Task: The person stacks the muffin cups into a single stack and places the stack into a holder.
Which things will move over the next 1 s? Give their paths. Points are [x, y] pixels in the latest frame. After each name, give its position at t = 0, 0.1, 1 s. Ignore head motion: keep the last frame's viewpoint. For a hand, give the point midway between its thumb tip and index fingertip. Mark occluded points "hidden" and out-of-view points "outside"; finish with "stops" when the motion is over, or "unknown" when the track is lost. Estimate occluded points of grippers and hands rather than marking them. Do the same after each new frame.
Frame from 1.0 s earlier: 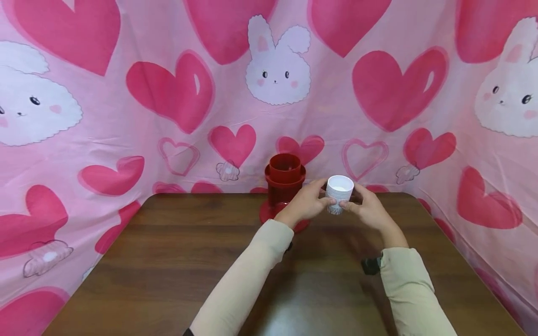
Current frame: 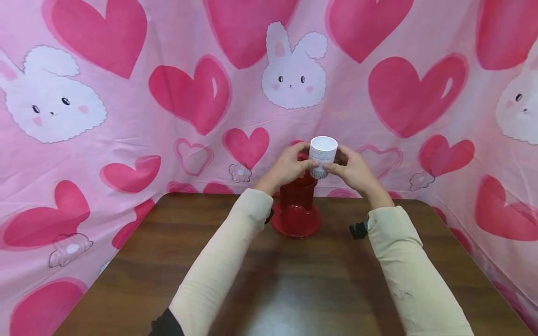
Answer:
stack of white muffin cups: [322, 156] [319, 153] [299, 157]
left hand: [318, 155] [314, 152] [295, 159]
right hand: [325, 155] [321, 152] [302, 158]

